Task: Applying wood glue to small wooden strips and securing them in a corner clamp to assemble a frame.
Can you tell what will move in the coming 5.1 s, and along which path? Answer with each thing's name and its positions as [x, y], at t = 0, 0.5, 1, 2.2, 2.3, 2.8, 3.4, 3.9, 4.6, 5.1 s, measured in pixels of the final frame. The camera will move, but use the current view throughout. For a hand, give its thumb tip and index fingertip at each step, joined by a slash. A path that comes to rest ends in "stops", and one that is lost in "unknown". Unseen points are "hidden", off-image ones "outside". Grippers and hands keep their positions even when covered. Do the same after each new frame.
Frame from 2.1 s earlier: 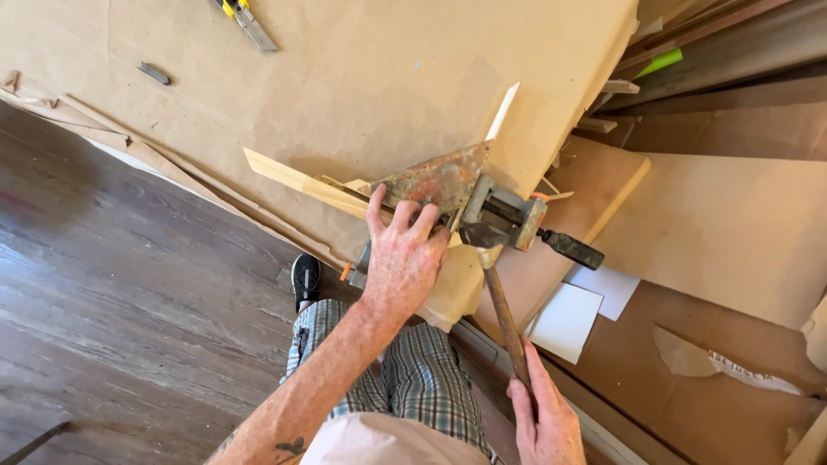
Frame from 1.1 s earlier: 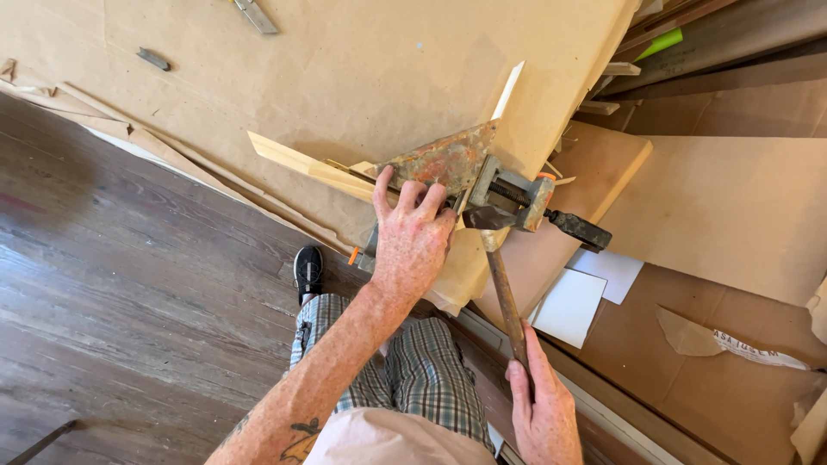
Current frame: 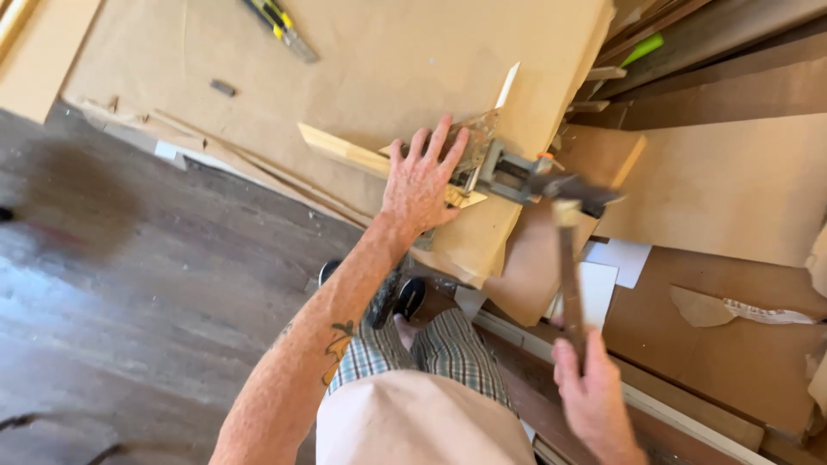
wooden-handled hammer: [569, 252] [500, 248] [546, 250] [499, 246] [539, 254] [586, 203] [551, 43] [562, 55] stops
left hand: [455, 214]/[461, 132] [451, 213]/[456, 127] [451, 212]/[454, 128] [450, 212]/[455, 127] [449, 212]/[454, 127] [449, 214]/[464, 130] [402, 279]/[382, 293] [410, 303]/[398, 318] [369, 315]/[378, 323] [385, 324]/[361, 318]
right hand: [559, 348]/[556, 325] [516, 318]/[517, 306] [531, 327]/[533, 304] [521, 318]/[527, 294] [537, 323]/[537, 300] [590, 284]/[590, 266] [568, 122]/[573, 111] [559, 198]/[570, 208] [577, 221]/[572, 214] [579, 199]/[562, 230]

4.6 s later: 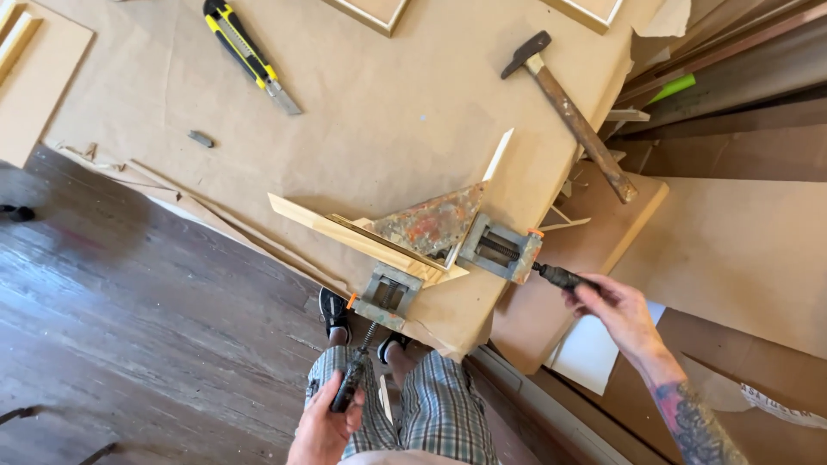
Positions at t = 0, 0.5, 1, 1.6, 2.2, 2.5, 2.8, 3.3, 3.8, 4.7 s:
paint-stained triangular block: [433, 223] [433, 223] [433, 223] [433, 223] [446, 219] [390, 142] [372, 139] stops
L-shaped joined wooden frame strips: [450, 261] [450, 261] [450, 261] [450, 261] [450, 261] [450, 261] [453, 256] [444, 242] [438, 417] outside
gray metal corner clamp: [485, 247] [484, 248] [485, 246] [486, 245] [466, 239] stops
left hand: [345, 377]/[354, 386] [359, 391]/[335, 380] [360, 381]/[348, 376] [374, 334]/[335, 298] [435, 263]/[428, 196] [378, 193]/[375, 129] [392, 218]/[399, 164] [418, 261]/[429, 228] outside/[456, 412] outside
right hand: [577, 294]/[573, 283] [581, 271]/[561, 300] [579, 276]/[560, 287] [571, 303]/[594, 286] [587, 340]/[596, 330] [560, 254]/[567, 246] [476, 186]/[497, 185] [503, 182]/[513, 185] [440, 451]/[460, 350] outside

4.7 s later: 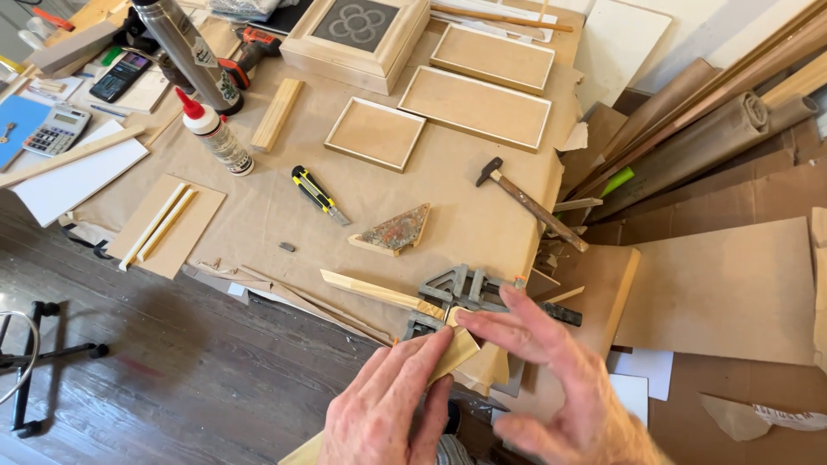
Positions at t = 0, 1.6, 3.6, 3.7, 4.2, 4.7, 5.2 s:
L-shaped joined wooden frame strips: [452, 349] [227, 243] [244, 223] stops
yellow and black utility knife: [318, 194] [318, 194] [326, 206] [325, 203] [398, 404] [498, 389] [487, 375]
left hand: [448, 374]/[447, 327] [212, 299]/[202, 290] [324, 209]/[336, 209] [315, 210]/[325, 192] [418, 385]/[442, 337] [420, 340]/[427, 315] [423, 342]/[429, 322]

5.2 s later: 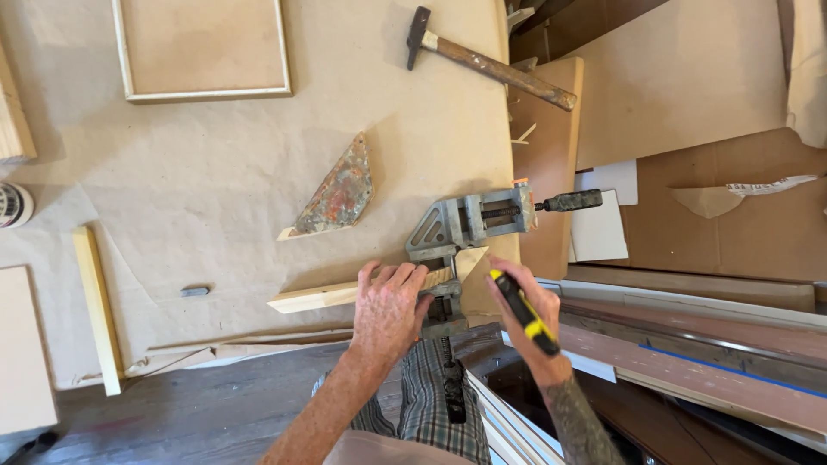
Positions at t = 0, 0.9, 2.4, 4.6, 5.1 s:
yellow and black utility knife: [521, 309] [516, 318] outside [148, 223] [148, 223]
left hand: [428, 300]/[424, 277] [423, 301]/[423, 276] outside outside [26, 350]/outside
right hand: [489, 280]/[491, 267] [482, 293]/[485, 277] outside/[373, 443] [155, 456]/[157, 434] [16, 459]/[27, 440]

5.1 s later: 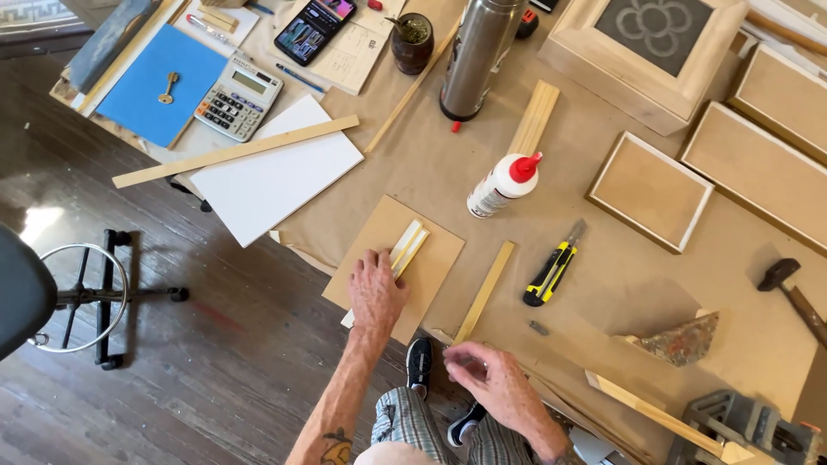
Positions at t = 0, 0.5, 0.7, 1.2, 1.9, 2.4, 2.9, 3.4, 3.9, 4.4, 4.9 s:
white and gold wooden strip: [399, 251] [398, 254] [366, 276] [374, 304] [653, 409] outside outside outside [672, 450] [620, 379] [601, 355]
white and gold wooden strip: [410, 254] [410, 254] [402, 278] [459, 297] outside outside outside outside [682, 464] [624, 400] [608, 379]
left hand: [400, 280]/[385, 255] [395, 273]/[389, 263] [373, 265]/[367, 257] [383, 299]/[377, 282] [634, 425]/[665, 390] outside outside outside outside/[704, 450] [629, 412]/[643, 379] [607, 388]/[621, 355]
right hand: [447, 370]/[441, 359] [413, 287]/[424, 278] [394, 271]/[422, 258] [459, 289]/[462, 271] outside outside outside outside [691, 441]/[705, 444] [622, 374]/[637, 375] [609, 356]/[622, 353]

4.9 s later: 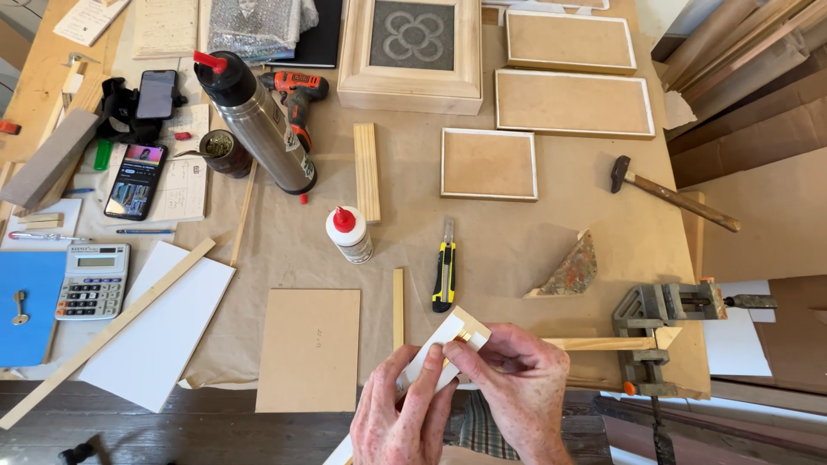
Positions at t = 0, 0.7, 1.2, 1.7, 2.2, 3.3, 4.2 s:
white and gold wooden strip: [424, 355] [305, 403] [300, 408] [340, 370] [377, 413] [385, 425] [389, 427]
white and gold wooden strip: [454, 366] [332, 408] [322, 415] [361, 381] [408, 425] [419, 434] [424, 435]
white glue bottle with red nozzle: [350, 235] [351, 242] [656, 65] [501, 289] [520, 272] [539, 254] [526, 242]
left hand: [448, 377]/[437, 347] [331, 424]/[309, 406] [328, 434]/[306, 406] [363, 406]/[344, 382] [401, 445]/[384, 414] [414, 454]/[396, 421] [418, 456]/[400, 425]
right hand: [448, 345]/[459, 336] [385, 245]/[336, 245] [437, 163]/[442, 163] [502, 275]/[495, 256] [580, 225]/[499, 195] [570, 200]/[507, 182] [549, 192]/[491, 173]

